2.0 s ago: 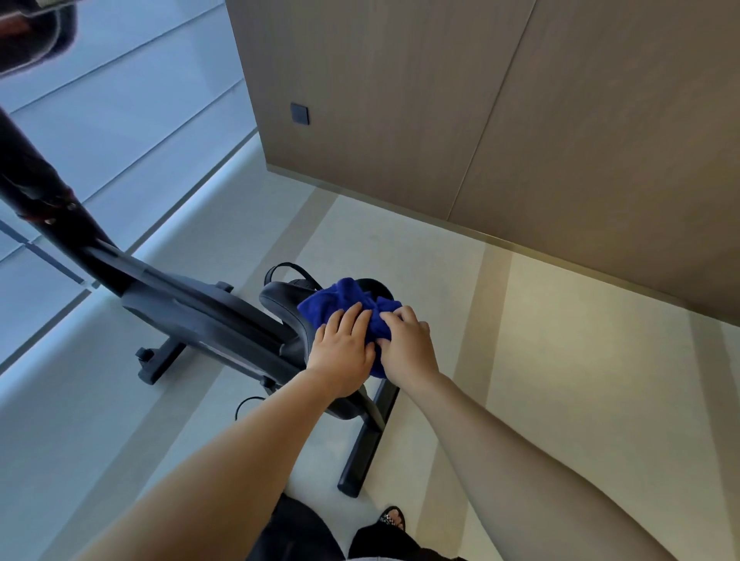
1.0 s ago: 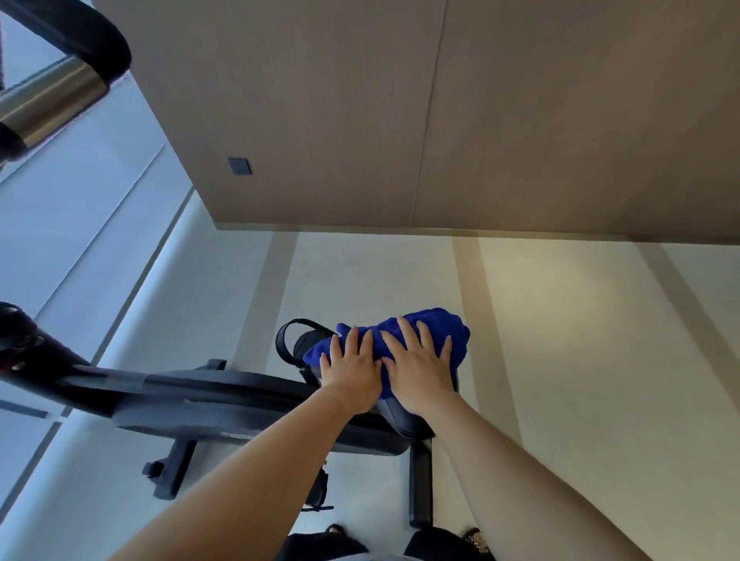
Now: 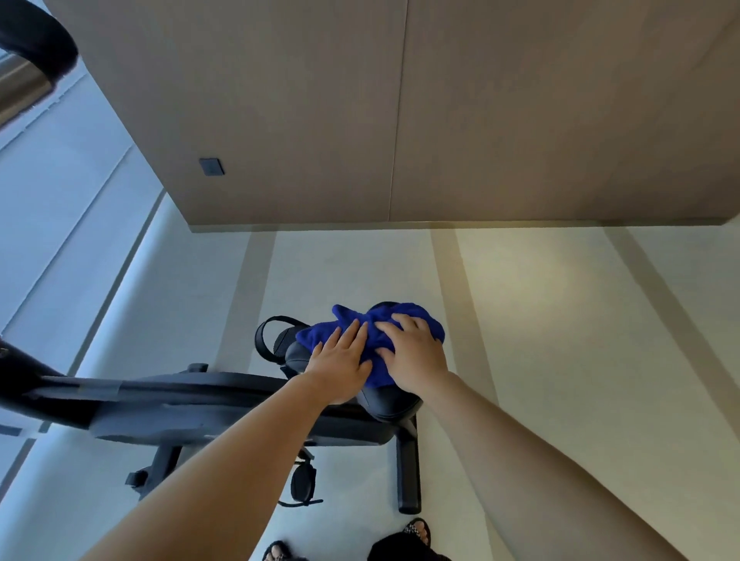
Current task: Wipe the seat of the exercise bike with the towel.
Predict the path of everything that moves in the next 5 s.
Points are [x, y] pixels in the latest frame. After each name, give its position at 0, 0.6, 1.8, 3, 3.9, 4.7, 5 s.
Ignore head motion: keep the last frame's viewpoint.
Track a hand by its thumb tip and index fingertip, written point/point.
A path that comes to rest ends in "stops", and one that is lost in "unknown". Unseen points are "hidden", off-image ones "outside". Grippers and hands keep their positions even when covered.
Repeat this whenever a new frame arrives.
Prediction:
blue towel: [372, 335] [364, 374] [378, 335] [396, 372] [339, 340] [373, 323] [387, 340]
left hand: [370, 358]/[366, 320] [351, 410]/[361, 365] [385, 343]/[377, 322] [387, 426]/[380, 376] [328, 378]/[305, 326] [383, 335]/[376, 303] [394, 354]/[388, 318]
right hand: [378, 344]/[378, 318] [370, 411]/[382, 365] [405, 339]/[392, 316] [402, 394]/[381, 370] [332, 348]/[317, 327] [397, 328]/[387, 306] [413, 345]/[397, 322]

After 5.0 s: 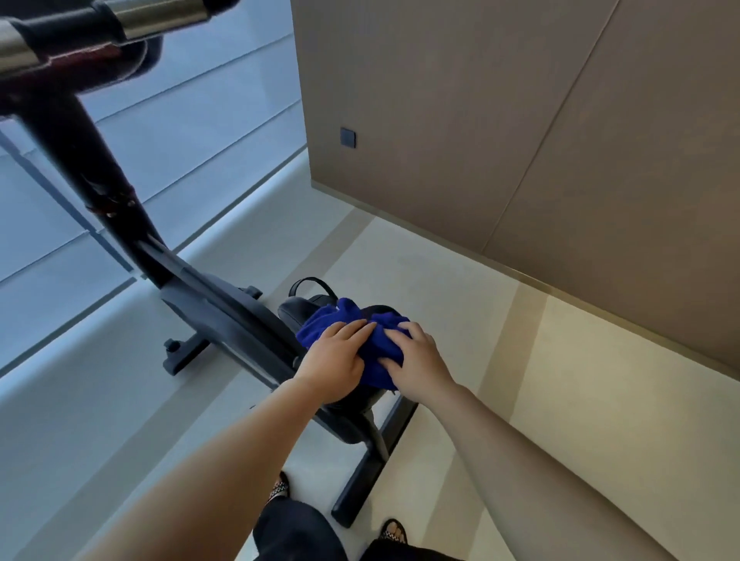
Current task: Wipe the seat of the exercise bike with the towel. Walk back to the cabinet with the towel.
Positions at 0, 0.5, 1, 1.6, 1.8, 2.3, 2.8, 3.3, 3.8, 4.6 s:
blue towel: [362, 337] [359, 364] [351, 339] [349, 330] [360, 339] [526, 468] outside outside hidden hidden
left hand: [358, 351]/[374, 319] [345, 398]/[348, 349] [339, 348]/[340, 311] [331, 336]/[342, 313] [336, 342]/[348, 320] [504, 448]/[528, 434] outside outside unknown
right hand: [381, 355]/[383, 328] [363, 385]/[358, 349] [351, 343]/[351, 319] [355, 339]/[356, 309] [365, 349]/[367, 326] [545, 477]/[554, 452] outside outside unknown

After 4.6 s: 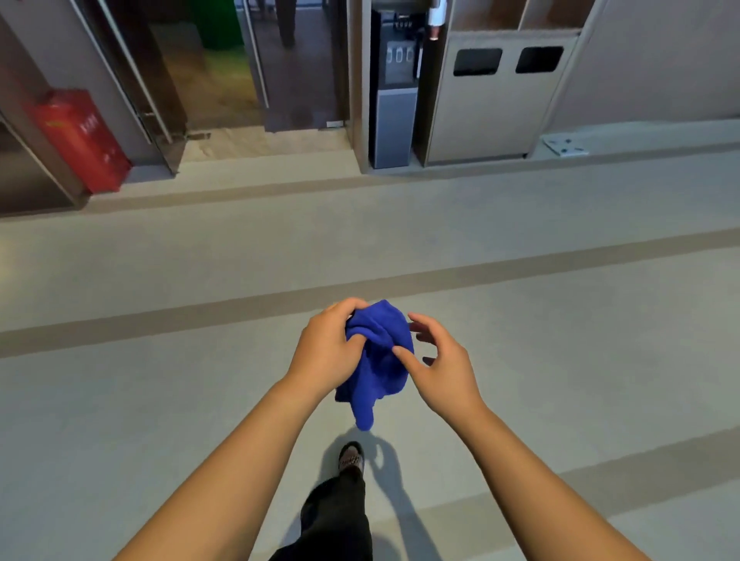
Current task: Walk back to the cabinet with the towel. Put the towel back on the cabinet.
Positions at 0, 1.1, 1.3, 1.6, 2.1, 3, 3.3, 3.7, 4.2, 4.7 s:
blue towel: [375, 356] [489, 92] [489, 75] [483, 55] [493, 31] [525, 2] outside [550, 1] [546, 15] [548, 13]
left hand: [355, 332]/[378, 315] [481, 80]/[496, 70] [482, 63]/[495, 53] [476, 43]/[490, 33] [495, 32]/[494, 19] outside outside outside [542, 16]/[541, 10] [544, 5]/[540, 7]
right hand: [395, 346]/[406, 314] [493, 89]/[493, 71] [491, 75]/[494, 67] [490, 51]/[490, 43] [499, 23]/[499, 15] outside [543, 0]/outside outside [550, 10]/[548, 4] [549, 10]/[549, 4]

